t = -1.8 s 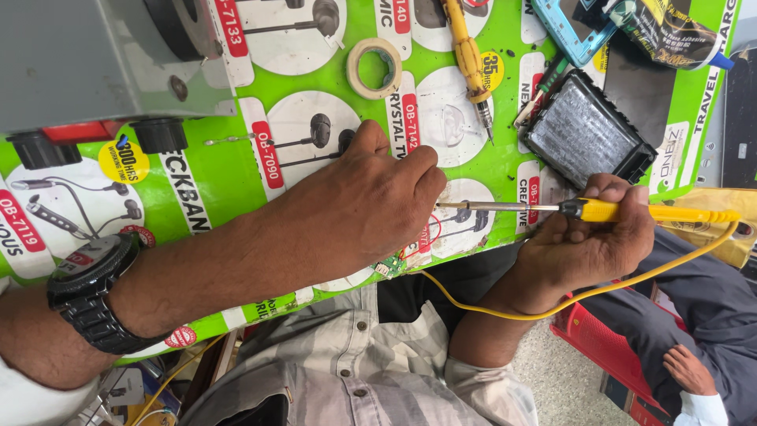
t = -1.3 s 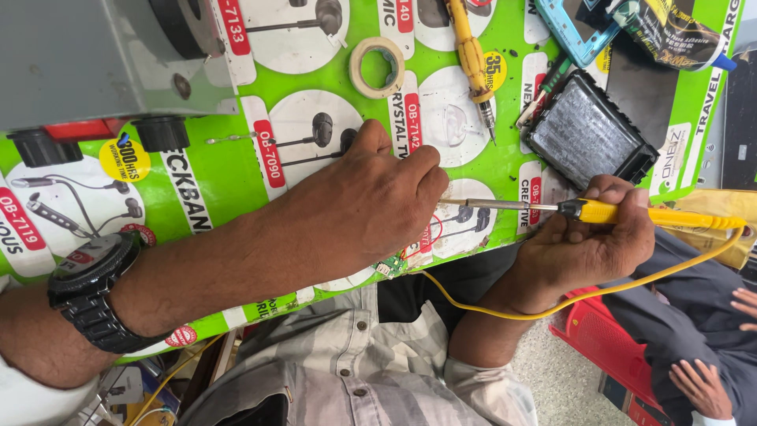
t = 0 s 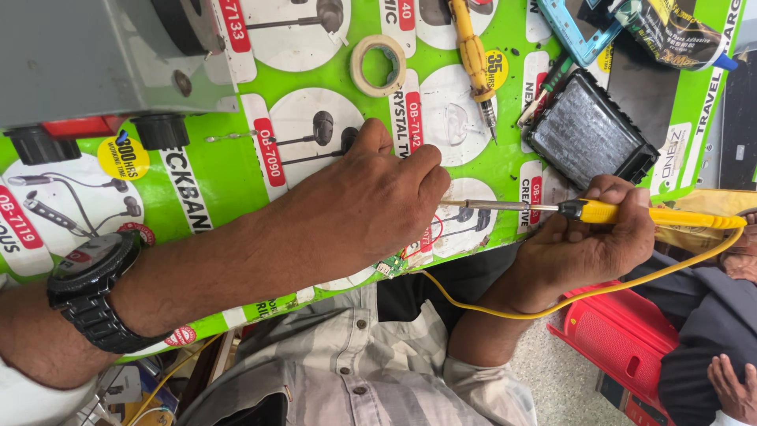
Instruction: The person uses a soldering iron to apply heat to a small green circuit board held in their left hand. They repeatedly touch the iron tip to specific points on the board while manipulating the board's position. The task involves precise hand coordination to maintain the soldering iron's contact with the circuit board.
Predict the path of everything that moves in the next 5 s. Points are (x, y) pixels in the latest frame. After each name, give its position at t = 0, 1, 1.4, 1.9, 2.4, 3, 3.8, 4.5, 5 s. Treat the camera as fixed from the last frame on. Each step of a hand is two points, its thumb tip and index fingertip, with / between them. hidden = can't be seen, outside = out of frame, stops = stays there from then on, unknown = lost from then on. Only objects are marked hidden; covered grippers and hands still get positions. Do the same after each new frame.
right hand: (653, 206)/(622, 199) (655, 212)/(622, 202) (658, 214)/(626, 204) (657, 213)/(625, 203) (653, 218)/(622, 214) (661, 220)/(628, 212) (661, 217)/(621, 212) stops

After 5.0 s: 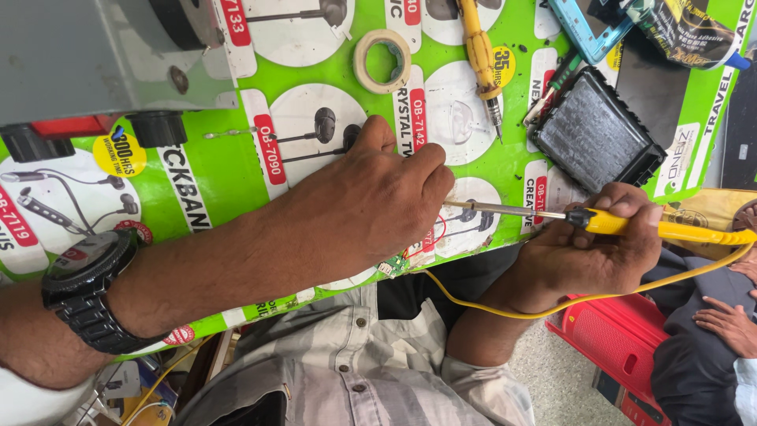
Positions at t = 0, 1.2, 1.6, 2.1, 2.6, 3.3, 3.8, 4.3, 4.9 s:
left hand: (408, 205)/(407, 195) (417, 208)/(412, 192) (433, 218)/(426, 184) (430, 213)/(430, 183) (427, 210)/(427, 189) (417, 203)/(421, 184) stops
right hand: (671, 220)/(627, 216) (675, 221)/(627, 218) (673, 223)/(628, 216) (673, 220)/(630, 214) (684, 228)/(633, 220) (685, 233)/(638, 221) (686, 233)/(641, 223) (682, 230)/(635, 221) (681, 227)/(632, 220)

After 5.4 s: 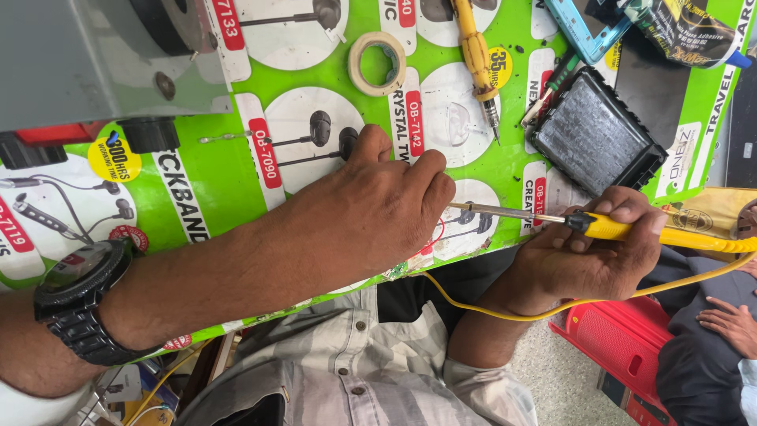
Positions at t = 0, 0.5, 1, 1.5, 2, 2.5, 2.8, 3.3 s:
yellow-handled corded soldering iron: (602, 226) (600, 220) (672, 226) (637, 240) (506, 209) (541, 221) (551, 224) (541, 202)
small green circuit board with wires: (397, 270) (398, 270) (408, 271) (423, 269) (416, 265) (407, 256) (409, 263) (416, 266)
left hand: (412, 207)/(419, 182) (410, 208)/(418, 184) (428, 211)/(423, 196) (439, 233)/(458, 211) (411, 224)/(430, 206) (379, 213)/(384, 183) (390, 191)/(397, 160) (422, 215)/(449, 197)
right hand: (677, 228)/(626, 220) (667, 218)/(627, 212) (686, 251)/(698, 228) (554, 253)/(583, 254) (450, 220)/(491, 244) (456, 241)/(518, 257) (476, 240)/(528, 258) (457, 207)/(512, 238)

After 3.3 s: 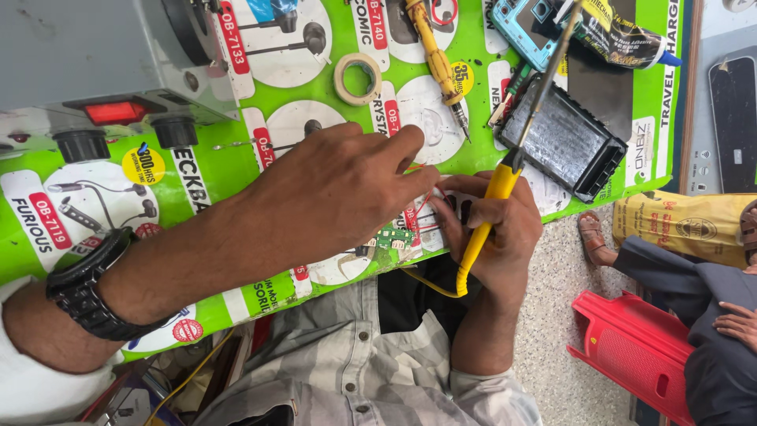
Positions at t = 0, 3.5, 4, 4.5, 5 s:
yellow-handled corded soldering iron: (502, 181) hidden (607, 334) (568, 242) (569, 250)
small green circuit board with wires: (390, 239) (436, 337) (411, 298) (384, 254) (343, 158)
left hand: (392, 193)/(415, 175) outside (455, 352)/(478, 333) (463, 247)/(463, 223) (420, 120)/(406, 103)
right hand: (431, 195)/(479, 214) (486, 341)/(531, 347) (468, 308)/(521, 318) (480, 244)/(533, 272) (449, 228)/(522, 262)

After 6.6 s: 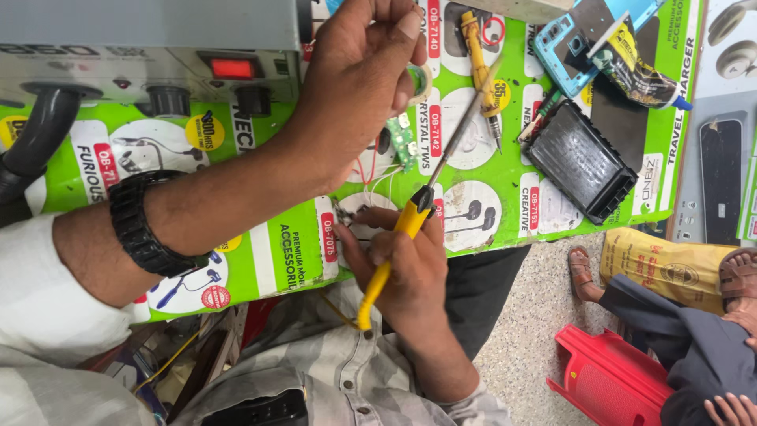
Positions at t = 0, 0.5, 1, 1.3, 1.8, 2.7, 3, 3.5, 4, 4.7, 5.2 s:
yellow-handled corded soldering iron: (412, 218) (537, 221) (536, 209) (534, 210) (538, 214) (534, 218) (549, 221) (640, 274) (652, 276) (594, 269) (587, 273)
small green circuit board with wires: (401, 142) (406, 156) (411, 169) (406, 171) (410, 168) (388, 176) (386, 176) (385, 176) (379, 164) (368, 164) (370, 160)
left hand: (416, 27)/(416, 37) (450, 196)/(447, 186) (438, 234)/(458, 222) (446, 229)/(450, 223) (448, 226)/(465, 218) (434, 240)/(439, 231) (434, 238)/(438, 232) (434, 239)/(436, 229) (419, 228)/(422, 225) (414, 225)/(411, 219) (412, 226)/(410, 217)
right hand: (342, 231)/(383, 250) (454, 245)/(507, 253) (466, 232)/(510, 242) (463, 234)/(508, 241) (464, 231)/(509, 243) (462, 231)/(500, 244) (472, 239)/(516, 245) (676, 341)/(684, 251) (660, 296)/(686, 284) (630, 280)/(600, 264) (606, 283)/(615, 265)

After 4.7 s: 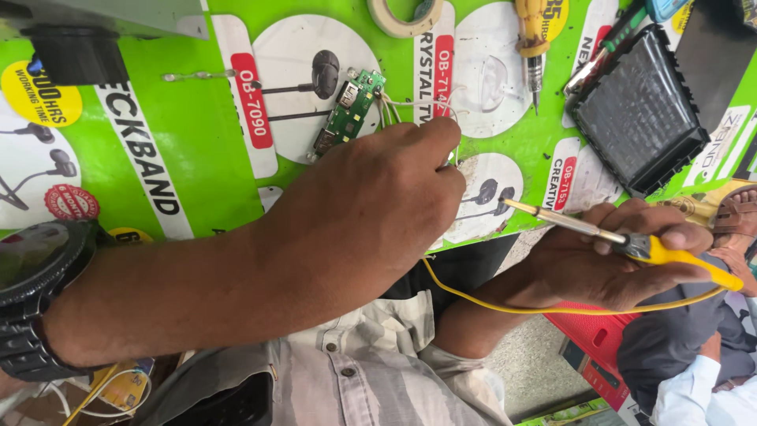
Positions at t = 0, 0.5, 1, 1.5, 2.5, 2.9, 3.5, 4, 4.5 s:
yellow-handled corded soldering iron: (651, 250) (636, 250) (624, 248) (618, 244) (616, 241) stops
left hand: (422, 213)/(419, 206) (421, 216)/(419, 206) (425, 227)/(423, 204) (435, 211)/(434, 187) (432, 210)/(432, 183) (429, 214)/(433, 184) (428, 198)/(426, 183) (423, 204)/(421, 189) (425, 210)/(416, 192)
right hand: (701, 278)/(660, 242) (663, 270)/(676, 242) (669, 263)/(658, 237) (662, 267)/(647, 235) (659, 260)/(648, 232) (660, 264)/(648, 233) (652, 257)/(647, 232) (659, 261)/(656, 231) (641, 254)/(643, 233)

